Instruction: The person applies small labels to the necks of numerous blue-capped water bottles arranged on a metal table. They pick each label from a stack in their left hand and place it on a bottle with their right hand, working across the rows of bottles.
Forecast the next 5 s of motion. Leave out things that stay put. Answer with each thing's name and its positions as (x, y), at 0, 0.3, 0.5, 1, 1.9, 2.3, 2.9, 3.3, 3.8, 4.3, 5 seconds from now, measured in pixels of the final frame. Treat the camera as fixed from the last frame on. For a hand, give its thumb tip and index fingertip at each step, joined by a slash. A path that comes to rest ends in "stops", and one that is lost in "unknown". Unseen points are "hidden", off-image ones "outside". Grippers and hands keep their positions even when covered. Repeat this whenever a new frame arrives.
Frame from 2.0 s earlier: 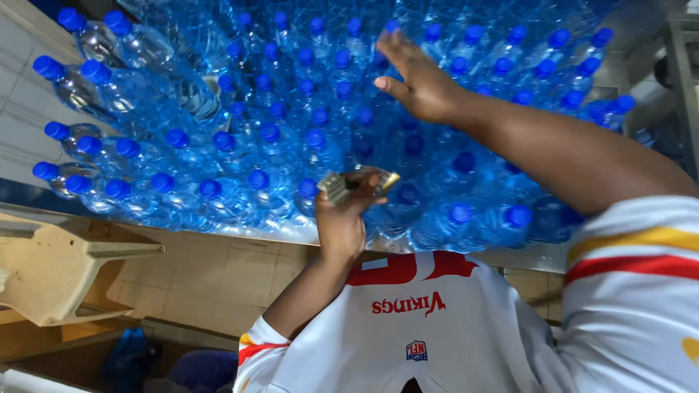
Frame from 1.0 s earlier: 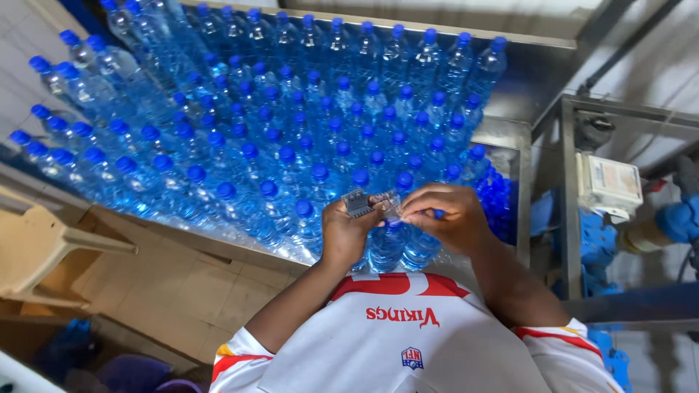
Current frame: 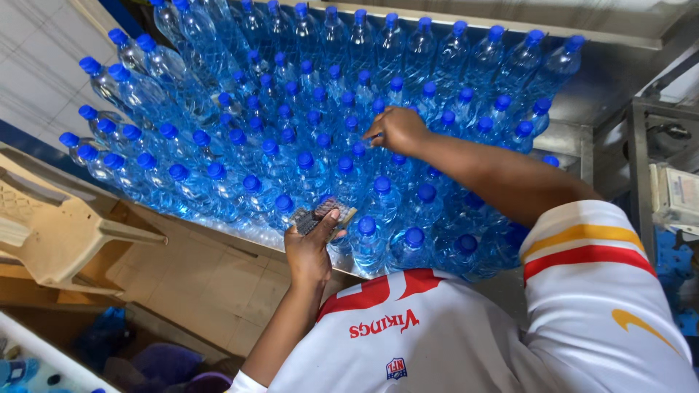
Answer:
stack of clear printed labels: (321, 218) (323, 219) (320, 222) (321, 225) (318, 227) (328, 218) (340, 220) (349, 223) (351, 226) (356, 227) (459, 240)
clear plastic neck label: hidden hidden hidden hidden hidden hidden (366, 215) (408, 140) (399, 153) hidden hidden
left hand: (339, 213)/(331, 209) (341, 214)/(334, 211) (338, 215)/(332, 214) (335, 217)/(332, 217) (332, 219)/(329, 218) (347, 209)/(340, 209) (369, 213)/(361, 213) (369, 219)/(367, 218) (370, 222)/(368, 221) (379, 221)/(370, 220) (492, 249)/(487, 245)
right hand: (371, 145)/(367, 138) (363, 148)/(358, 142) (363, 147)/(360, 142) (366, 147)/(359, 139) (373, 155)/(351, 143) (359, 188)/(349, 159) (379, 223)/(378, 222) (415, 139)/(406, 132) (397, 152)/(396, 139) (424, 140)/(408, 118) (496, 259)/(505, 234)

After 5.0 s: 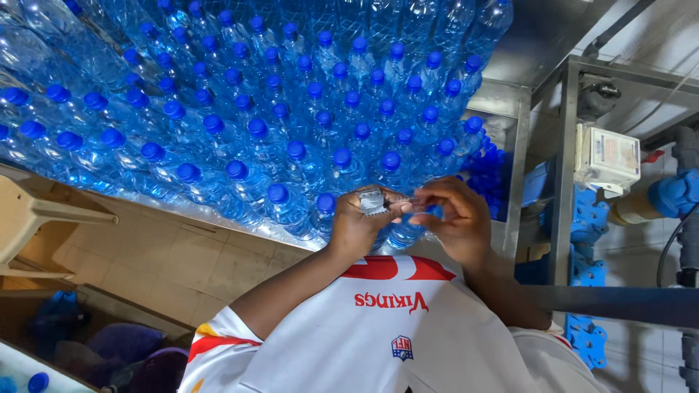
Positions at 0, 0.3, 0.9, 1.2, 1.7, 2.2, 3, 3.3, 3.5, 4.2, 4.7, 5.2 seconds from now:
stack of clear printed labels: (377, 202) (387, 209) (337, 196) (281, 182) (248, 185) (245, 178) (241, 173) (244, 177) (247, 178) (233, 187) stops
clear plastic neck label: (410, 205) (420, 208) (372, 202) (331, 92) (325, 78) hidden hidden hidden hidden hidden hidden hidden
clear plastic neck label: hidden hidden hidden hidden hidden hidden (261, 158) (262, 160) (261, 169) (321, 58) stops
left hand: (408, 209)/(405, 205) (421, 218)/(415, 210) (363, 191)/(356, 191) (303, 173)/(297, 176) (268, 174)/(262, 175) (264, 168)/(259, 168) (262, 160)/(254, 167) (265, 164)/(256, 165) (268, 168)/(259, 170) (249, 177)/(246, 183) stops
right hand: (410, 219)/(420, 193) (432, 206)/(433, 198) (392, 204)/(380, 191) (335, 90)/(332, 86) (322, 84)/(320, 76) (308, 111)/(304, 80) (261, 152)/(256, 148) (270, 156)/(260, 154) (280, 161)/(257, 165) (325, 57)/(324, 51) (316, 61)/(318, 59) (325, 55)/(313, 45)

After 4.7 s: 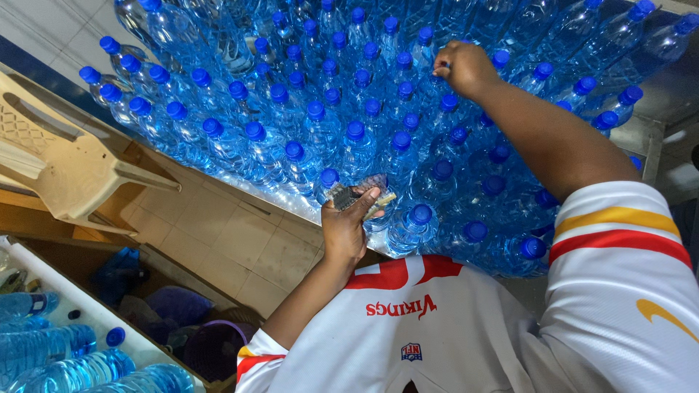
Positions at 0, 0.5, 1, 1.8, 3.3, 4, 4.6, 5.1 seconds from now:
stack of clear printed labels: (356, 196) (357, 197) (357, 197) (359, 196) (340, 203) (358, 200) (502, 246) (506, 236)
clear plastic neck label: hidden hidden hidden (382, 182) (465, 49) hidden hidden hidden
left hand: (375, 190)/(370, 190) (376, 191)/(371, 193) (376, 189)/(370, 191) (386, 186)/(376, 188) (360, 198)/(357, 197) (384, 196)/(384, 194) (537, 260)/(533, 249) (540, 245)/(527, 243)
right hand: (432, 72)/(436, 70) (447, 68)/(437, 56) (429, 94)/(428, 63) (391, 182)/(391, 183) (466, 43)/(474, 36) (458, 64)/(474, 30) (559, 258)/(556, 255) (580, 265)/(572, 254)

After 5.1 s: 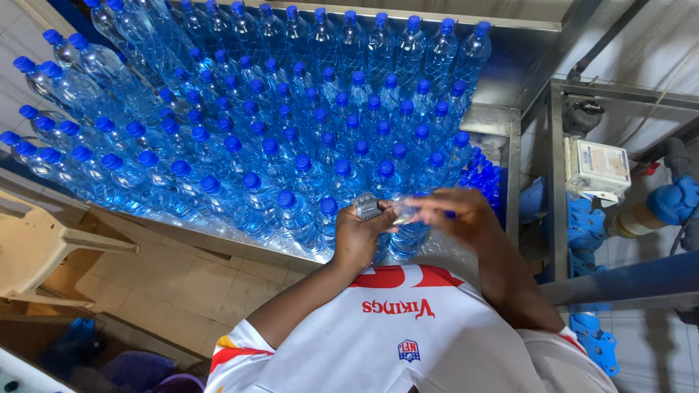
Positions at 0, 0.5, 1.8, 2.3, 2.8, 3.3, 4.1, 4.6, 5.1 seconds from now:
stack of clear printed labels: (374, 209) (312, 200) (300, 173) (309, 174) (298, 177) (295, 180) (299, 179) (296, 183) (296, 187)
clear plastic neck label: (402, 211) (356, 121) hidden hidden hidden hidden hidden hidden hidden
clear plastic neck label: hidden hidden (325, 153) (325, 164) (349, 98) hidden hidden hidden hidden
clear plastic neck label: hidden hidden hidden hidden hidden hidden (321, 163) (342, 90) (365, 76)
left hand: (401, 210)/(392, 211) (335, 192)/(327, 196) (321, 157)/(315, 162) (332, 165)/(326, 167) (314, 167)/(313, 166) (309, 168)/(308, 169) (326, 171)/(319, 165) (319, 173)/(316, 174) (320, 180)/(314, 182)
right hand: (422, 215)/(414, 208) (364, 124)/(359, 117) (326, 148)/(326, 138) (337, 153)/(321, 155) (350, 96)/(349, 95) (344, 114)/(338, 91) (324, 156)/(325, 148) (344, 85)/(337, 80) (360, 68)/(362, 67)

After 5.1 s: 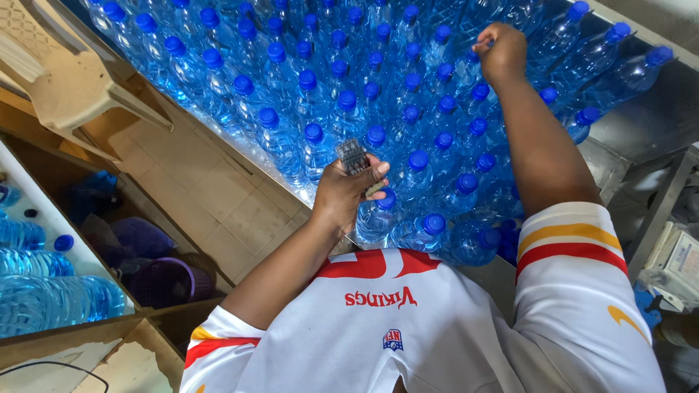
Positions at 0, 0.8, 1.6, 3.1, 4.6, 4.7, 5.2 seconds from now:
stack of clear printed labels: (357, 163) (382, 170) (403, 194) (390, 187) (397, 198) (397, 197) (393, 190)
left hand: (386, 166)/(378, 164) (394, 176)/(401, 164) (425, 215)/(425, 202) (414, 189)/(408, 184) (424, 204)/(418, 198) (423, 203)/(417, 197) (419, 194)/(410, 188)
right hand: (475, 40)/(478, 40) (451, 141)/(452, 119) (443, 229)/(443, 227) (470, 172)/(457, 136) (473, 123)/(477, 118) (475, 119)/(485, 113) (445, 179)/(444, 143)

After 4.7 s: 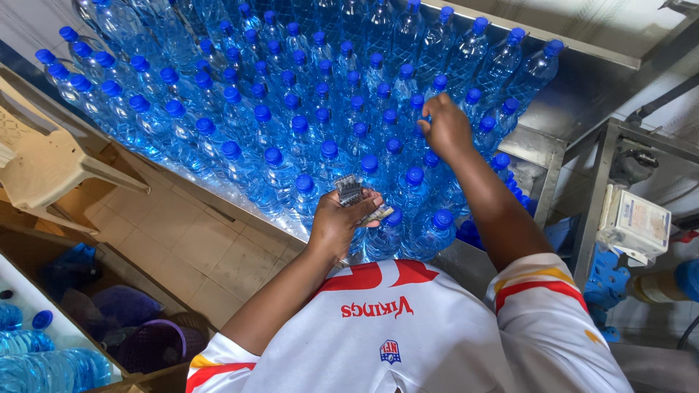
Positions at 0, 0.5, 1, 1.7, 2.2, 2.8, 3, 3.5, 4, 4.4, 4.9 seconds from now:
stack of clear printed labels: (357, 198) (352, 191) (340, 191) (341, 196) (337, 194) (357, 190) (359, 192) (360, 201) (352, 192) (342, 193) (329, 188)
clear plastic neck label: hidden hidden (372, 185) (422, 100) hidden hidden hidden hidden hidden hidden hidden
clear plastic neck label: hidden hidden hidden hidden hidden (383, 199) (394, 196) (389, 203) (391, 182) (446, 84) (448, 79)
left hand: (381, 198)/(376, 195) (375, 190)/(368, 188) (367, 191)/(364, 187) (366, 195)/(362, 193) (366, 191)/(359, 192) (391, 202)/(381, 196) (394, 204)/(388, 194) (385, 206)/(381, 199) (380, 198)/(377, 195) (367, 193)/(362, 193) (355, 188)/(351, 187)
right hand: (421, 124)/(427, 117) (395, 172)/(388, 142) (381, 180)/(379, 176) (426, 93)/(422, 93) (404, 119)/(412, 102) (389, 206)/(391, 191) (401, 192)/(404, 184) (396, 211)/(393, 196) (416, 186)/(399, 180) (450, 77)/(444, 75) (447, 71)/(448, 69)

